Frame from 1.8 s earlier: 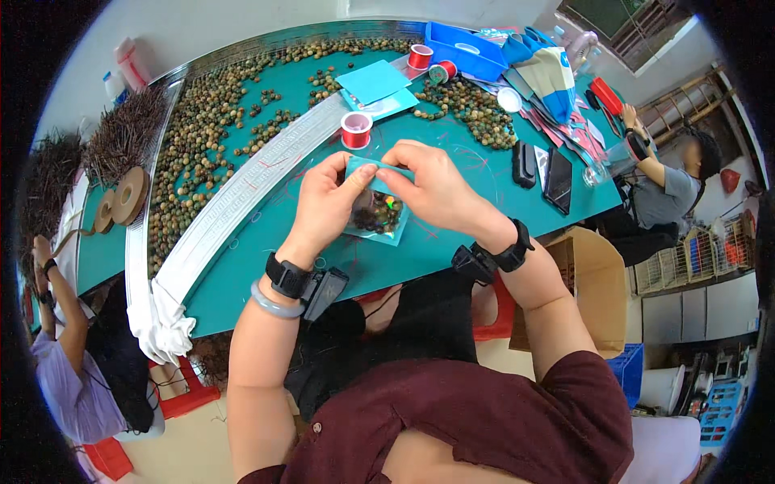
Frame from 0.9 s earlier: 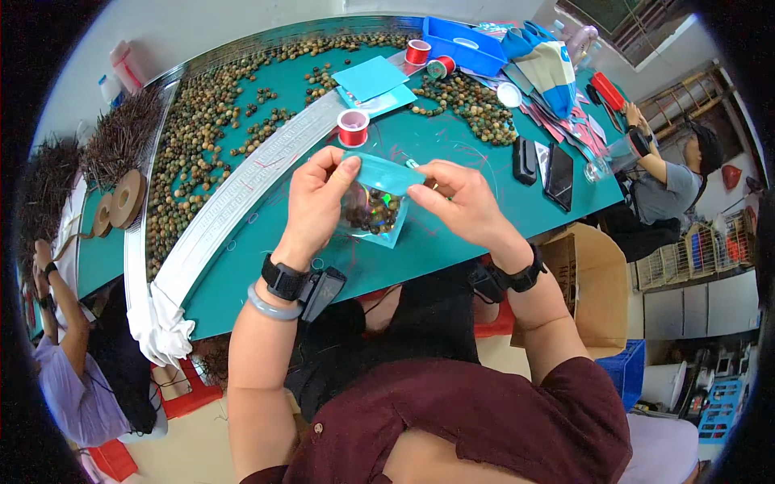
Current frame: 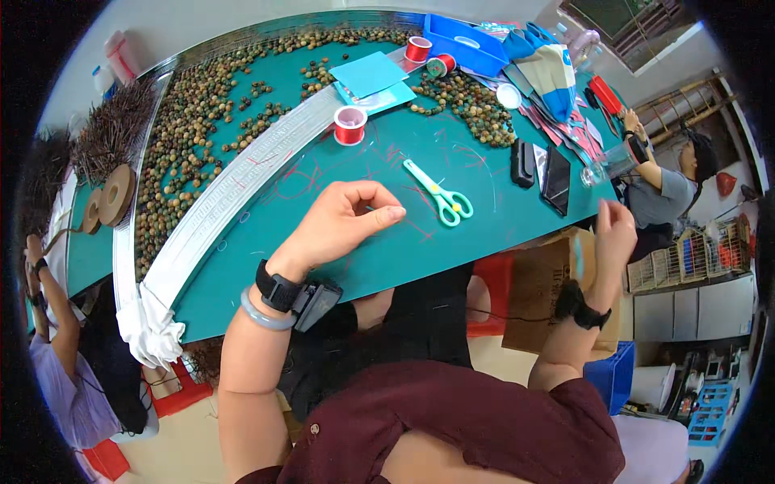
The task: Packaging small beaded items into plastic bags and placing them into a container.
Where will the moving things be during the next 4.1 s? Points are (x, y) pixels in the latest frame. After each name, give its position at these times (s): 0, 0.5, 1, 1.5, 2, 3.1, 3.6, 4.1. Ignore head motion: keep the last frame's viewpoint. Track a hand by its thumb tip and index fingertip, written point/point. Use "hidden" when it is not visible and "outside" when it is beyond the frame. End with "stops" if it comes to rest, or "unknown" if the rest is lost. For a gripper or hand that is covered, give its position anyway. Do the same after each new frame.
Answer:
teal zip bag: (367, 75) (356, 71) (375, 50) (376, 132) (372, 129) (388, 190) (378, 177) (365, 167)
green-brown bead bracelet: hidden hidden hidden hidden hidden hidden (485, 129) (483, 108)
left hand: (401, 213)/(397, 217) (389, 195)/(387, 198) (372, 167)/(373, 159) (357, 159)/(357, 160) (379, 195)/(360, 181) (368, 218)/(389, 151) (364, 202)/(364, 137) (370, 193)/(345, 128)
right hand: (603, 199)/(608, 203) (350, 90)/(365, 77) (403, 57)/(405, 61) (383, 170)/(392, 168) (388, 180)/(381, 160) (399, 195)/(388, 199) (487, 142)/(495, 134) (491, 98)/(495, 93)

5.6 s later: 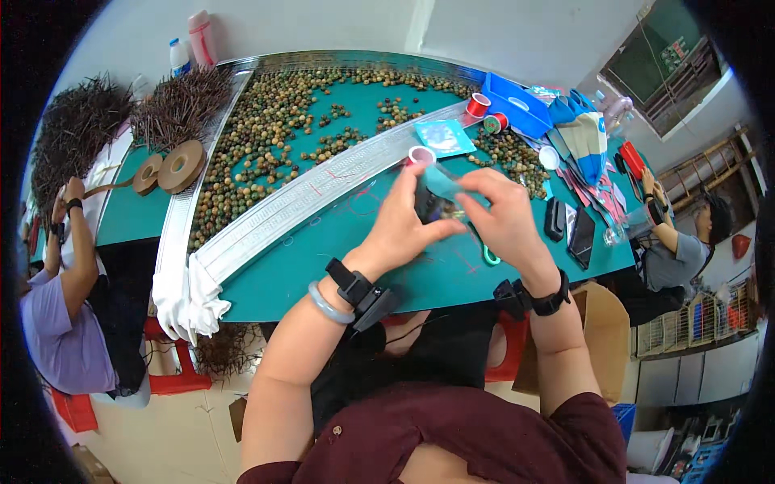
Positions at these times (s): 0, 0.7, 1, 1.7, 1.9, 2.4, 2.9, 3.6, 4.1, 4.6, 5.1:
teal zip bag: (441, 200) (442, 227) (447, 224) (450, 247) (447, 248) (449, 242) (449, 247) (449, 246) (451, 244) (443, 243) (453, 243)
green-brown bead bracelet: (440, 213) (434, 237) (440, 236) (447, 256) (444, 258) (447, 251) (451, 256) (449, 253) (449, 253) (441, 250) (452, 252)
left hand: (456, 221)/(432, 172) (436, 192)/(438, 196) (440, 191)/(441, 194) (453, 214)/(451, 216) (452, 224)/(443, 226) (449, 211)/(442, 213) (449, 211)/(448, 210) (450, 216)/(447, 214) (449, 214)/(445, 216) (445, 215)/(436, 219) (452, 216)/(447, 219)
right hand: (460, 198)/(460, 184) (452, 224)/(455, 209) (461, 219)/(464, 204) (467, 226)/(473, 224) (462, 232)/(467, 228) (473, 229)/(477, 225) (473, 227)/(476, 224) (468, 227)/(473, 222) (464, 223)/(468, 220) (466, 227)/(470, 223) (476, 229)/(475, 231)

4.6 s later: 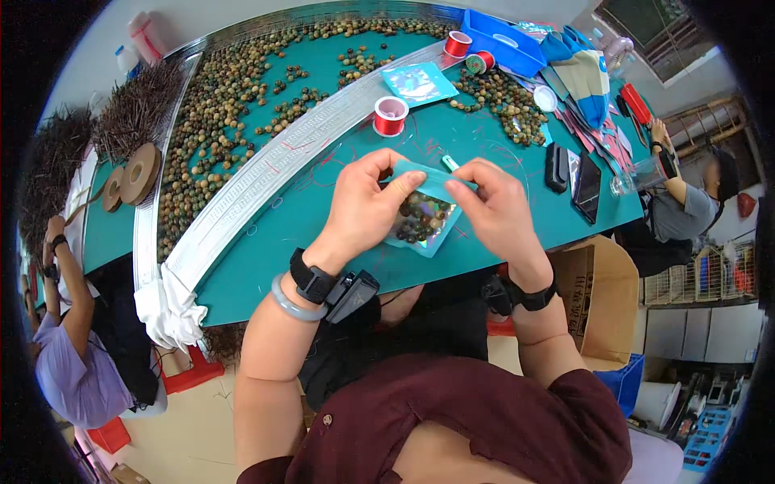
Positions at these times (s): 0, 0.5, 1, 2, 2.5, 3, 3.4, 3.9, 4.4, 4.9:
teal zip bag: (424, 209) (435, 209) (433, 231) hidden hidden hidden hidden hidden hidden hidden
teal zip bag: (419, 83) (419, 83) (419, 83) (419, 83) (419, 80) (416, 124) (405, 132) (410, 144) (397, 149) (405, 145)
green-brown bead bracelet: (421, 218) (433, 220) (433, 240) hidden hidden hidden hidden hidden hidden hidden
left hand: (422, 177)/(413, 181) (429, 179)/(424, 181) (438, 199)/(436, 190) (432, 190)/(434, 180) (429, 189)/(430, 178) (419, 177)/(419, 171) (422, 186)/(409, 175) (407, 186)/(397, 192) (402, 191)/(389, 198) (417, 200)/(406, 153)
right hand: (449, 188)/(455, 182) (461, 191)/(461, 191) (456, 205)/(458, 206) (580, 167)/(585, 162) (434, 88)/(444, 78) (418, 188)/(412, 175) (417, 190)/(421, 182) (415, 193)/(425, 190) (420, 182)/(418, 180) (422, 178)/(416, 166)

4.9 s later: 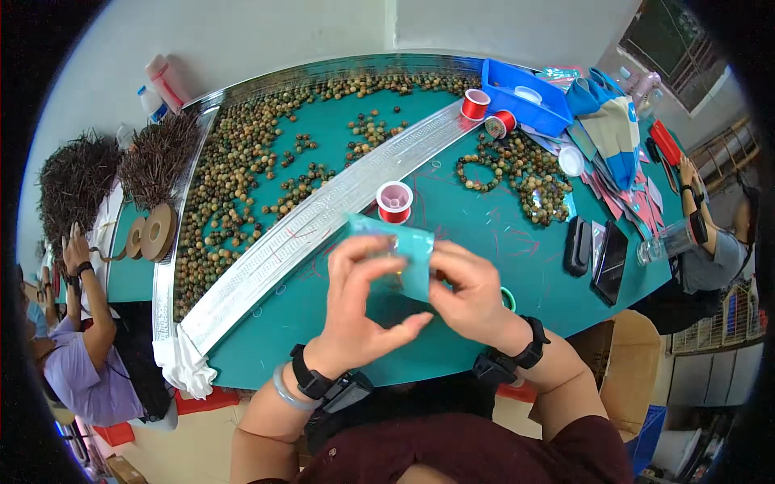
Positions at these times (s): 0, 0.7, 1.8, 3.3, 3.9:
teal zip bag: (397, 255) (407, 287) (375, 267) (356, 278) (353, 298)
green-brown bead bracelet: (480, 172) (480, 172) (474, 188) (383, 253) (387, 278)
left hand: (412, 306)/(399, 263) (403, 305)/(408, 247) (397, 273)/(360, 214) (405, 270)/(349, 215) (373, 246)/(377, 237)
right hand: (421, 280)/(414, 268) (413, 294)/(403, 282) (485, 162)/(480, 146) (386, 240)/(385, 210) (416, 262)/(416, 229)

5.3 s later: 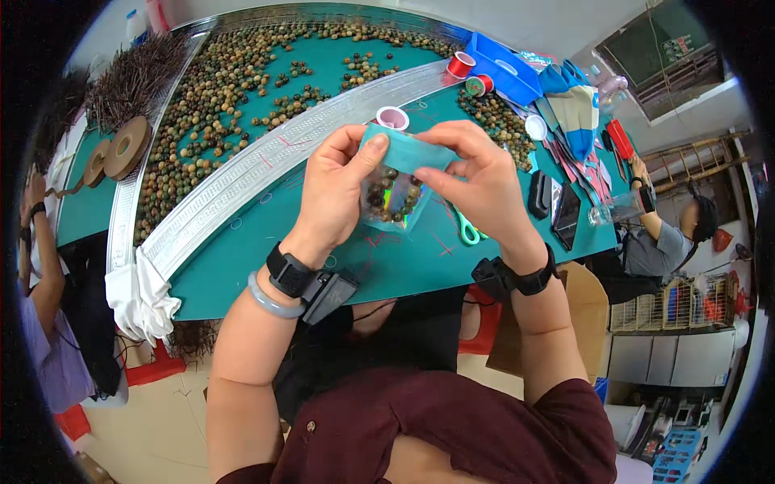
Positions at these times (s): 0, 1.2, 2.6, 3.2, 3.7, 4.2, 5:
teal zip bag: (400, 178) (407, 193) (411, 210) (416, 213) (563, 202) hidden hidden
green-brown bead bracelet: (394, 196) (404, 208) (407, 222) (409, 224) (551, 206) hidden hidden
left hand: (379, 138)/(384, 137) (400, 158)/(401, 159) (410, 175)/(403, 180) (407, 174)/(403, 180) (404, 162)/(405, 141) (405, 174)/(404, 157) (397, 168)/(399, 156)
right hand: (419, 168)/(423, 142) (414, 174)/(424, 170) (424, 189)/(431, 184) (428, 200)/(432, 195) (590, 214)/(585, 218) (595, 232)/(604, 229) (574, 166)/(573, 161)

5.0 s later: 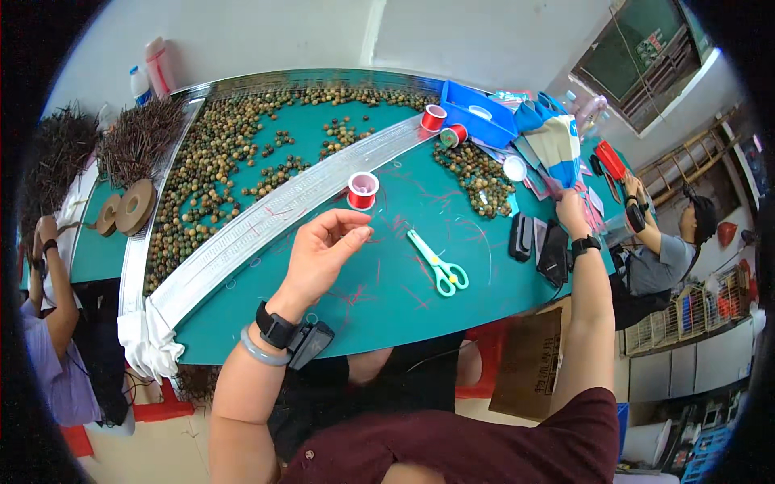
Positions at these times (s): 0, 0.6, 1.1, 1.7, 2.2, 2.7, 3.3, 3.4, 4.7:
small stack of pink and teal zip bags: (558, 185) (559, 192) (536, 130) (385, 155) (387, 165) stops
pink zip bag: hidden hidden hidden (395, 148) (405, 142) (356, 174) (363, 206) (361, 216) (374, 246)
left hand: (365, 232)/(368, 220) (369, 231)/(372, 221) (368, 231)/(373, 218) (374, 237)/(377, 227) (371, 234)/(374, 225) (368, 224)/(368, 195) (357, 228)/(352, 237) (356, 231)/(348, 241) (380, 272)/(364, 219)
right hand: (560, 199)/(560, 194) (564, 199)/(564, 196) (554, 140)/(550, 134) (411, 177)/(410, 169) (424, 145)/(430, 143) (384, 205)/(388, 199) (379, 222)/(385, 221) (378, 226)/(381, 222) (421, 229)/(423, 219)

